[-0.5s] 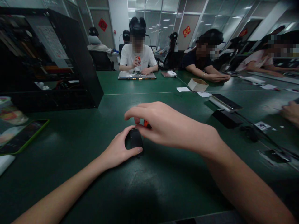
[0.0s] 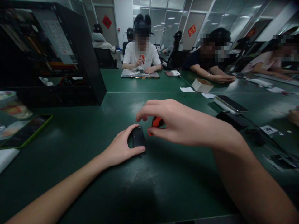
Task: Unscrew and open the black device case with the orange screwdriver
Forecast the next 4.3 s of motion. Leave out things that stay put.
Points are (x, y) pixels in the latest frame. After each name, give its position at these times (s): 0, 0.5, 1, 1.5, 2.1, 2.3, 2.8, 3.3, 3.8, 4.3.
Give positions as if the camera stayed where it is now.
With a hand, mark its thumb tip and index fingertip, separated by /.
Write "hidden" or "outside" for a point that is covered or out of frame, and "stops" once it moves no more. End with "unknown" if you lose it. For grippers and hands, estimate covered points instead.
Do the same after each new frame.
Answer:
orange and black screwdriver: (156, 125) (153, 130) (155, 122) (157, 121) (153, 126) (154, 123) (146, 119) (142, 121) (148, 117) (145, 118)
right hand: (150, 128)/(139, 126) (154, 134)/(141, 134) (145, 131)/(145, 121) (146, 128)/(146, 119) (151, 130)/(138, 123) (151, 128)/(140, 121) (142, 123)/(136, 118) (134, 119)/(126, 114) (141, 120)/(144, 114) (137, 123)/(134, 110)

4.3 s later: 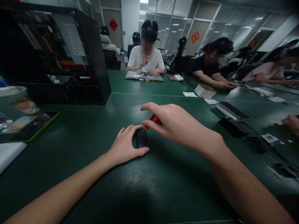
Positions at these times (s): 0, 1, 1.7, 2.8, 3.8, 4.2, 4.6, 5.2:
orange and black screwdriver: (152, 119) (155, 124) (154, 125) (172, 146) (162, 150) (159, 150) (159, 148) (160, 157)
black device case with green circuit board: (143, 140) (143, 140) (142, 140) (138, 151) stops
flat black case cover: (143, 138) (143, 138) (142, 138) (138, 149) stops
left hand: (147, 149)/(143, 126) (147, 149)/(143, 126) (148, 148)/(142, 128) (143, 166)/(148, 146) (143, 165)/(145, 148) (144, 165)/(145, 148) (143, 164)/(145, 147) (144, 162)/(144, 147)
right hand: (145, 123)/(142, 111) (147, 130)/(153, 126) (152, 127)/(149, 125) (176, 148)/(175, 154) (168, 150)/(169, 155) (166, 152)/(168, 156) (168, 151)/(164, 160) (169, 162)/(157, 156)

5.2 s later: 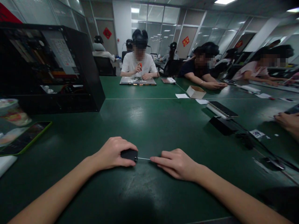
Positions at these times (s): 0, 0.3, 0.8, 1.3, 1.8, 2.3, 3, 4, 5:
orange and black screwdriver: (152, 160) (159, 160) (147, 155) (152, 152) (149, 152) (148, 150) (143, 157) (149, 154) (151, 154)
black device case with green circuit board: (129, 156) (130, 153) (130, 152) (130, 152) (130, 152) (130, 151) (131, 152) (134, 148) (137, 146)
flat black case cover: (129, 154) (130, 150) (130, 150) (130, 150) (130, 150) (130, 149) (131, 149) (133, 145) (136, 142)
left hand: (136, 166)/(137, 152) (138, 162)/(137, 148) (139, 160)/(137, 147) (139, 159)/(137, 146) (140, 159)/(136, 146) (139, 157)/(136, 145) (140, 159)/(136, 146) (134, 151)/(135, 141) (136, 151)/(137, 137)
right hand: (161, 165)/(150, 159) (160, 161)/(149, 157) (153, 157)/(144, 152) (158, 157)/(149, 153) (154, 158)/(145, 152) (153, 155)/(145, 148) (150, 162)/(141, 156) (153, 159)/(148, 156) (151, 157)/(147, 155)

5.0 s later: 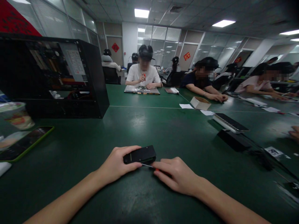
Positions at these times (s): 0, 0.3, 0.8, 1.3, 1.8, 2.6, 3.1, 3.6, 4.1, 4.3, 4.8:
orange and black screwdriver: (156, 169) (156, 166) (151, 169) (148, 168) (147, 167) (148, 167) (162, 153) (152, 149) (154, 162) stops
black device case with green circuit board: (141, 159) (142, 160) (143, 161) (144, 161) (144, 160) (144, 160) (144, 160) (144, 160) (148, 170) (152, 174) (207, 147)
flat black case cover: (140, 154) (142, 156) (143, 156) (143, 158) (145, 157) (138, 144) (132, 147) (131, 148) (131, 151) (133, 156) (138, 159)
left hand: (140, 164)/(141, 149) (143, 166)/(143, 150) (144, 166)/(145, 150) (143, 169)/(146, 150) (136, 167)/(145, 151) (133, 148)/(138, 142) (127, 141)/(127, 142) (124, 142)/(126, 139) (127, 146)/(129, 146) (129, 150)/(131, 151) (136, 154)/(137, 155)
right hand: (157, 174)/(152, 171) (156, 171)/(154, 166) (157, 173)/(148, 167) (159, 174)/(147, 167) (158, 175)/(147, 167) (157, 175)/(147, 167) (162, 156)/(155, 147) (159, 169)/(151, 149) (151, 183)/(150, 164) (156, 189)/(154, 164) (209, 156)/(216, 145)

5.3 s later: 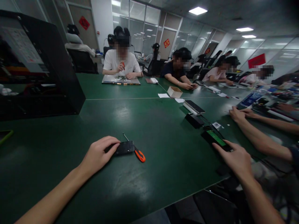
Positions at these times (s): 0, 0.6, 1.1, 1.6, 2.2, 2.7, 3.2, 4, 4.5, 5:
orange and black screwdriver: (137, 151) (137, 151) (137, 151) (137, 151) (137, 151) (137, 151) (137, 151) (137, 151) (132, 156) (130, 153)
flat black case cover: (124, 147) (132, 157) (126, 154) (195, 132) (209, 136) (208, 134) (208, 135) hidden hidden (212, 138)
black device case: (194, 121) (194, 121) (194, 121) (194, 121) (194, 121) (194, 121) (194, 121) (194, 121) (194, 121) (169, 118)
left hand: (118, 145)/(121, 144) (130, 155)/(133, 147) (127, 153)/(129, 151) (129, 158)/(136, 153) (131, 162)/(138, 162) (131, 163)/(138, 162) (130, 161)/(137, 162) (131, 161)/(139, 163) (130, 162)/(139, 154) (127, 156)/(131, 151)
right hand: (215, 142)/(220, 142) (153, 154)/(148, 140) (134, 155)/(126, 151) (200, 136)/(195, 129) (215, 137)/(214, 134) (213, 137)/(212, 136) (211, 126)/(210, 131) (205, 126)/(207, 131) (203, 125)/(204, 127) (171, 122)/(170, 119)

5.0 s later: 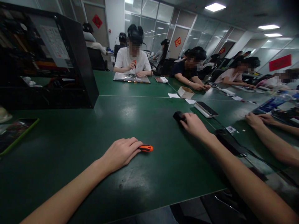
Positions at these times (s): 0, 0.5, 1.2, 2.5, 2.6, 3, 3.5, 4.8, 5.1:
orange and black screwdriver: (142, 148) (130, 134) (159, 134) (181, 123) (179, 124) (174, 127) (181, 126) (157, 106) (155, 109)
black device case: (180, 118) (132, 152) (133, 147) (135, 141) stops
left hand: (139, 150)/(142, 146) (132, 137)/(133, 132) (136, 156)/(137, 133) (138, 153)/(134, 130) (138, 152)/(134, 130) (136, 154)/(134, 130) (139, 151)/(134, 128) (147, 142)/(145, 124) (148, 141)/(146, 125)
right hand: (182, 122)/(181, 119) (131, 170)/(127, 146) (164, 120)/(159, 126) (186, 112)/(179, 125) (185, 113)/(178, 126) (175, 120)/(173, 132) (180, 119)/(182, 132) (161, 88)/(160, 113) (152, 95)/(154, 116)

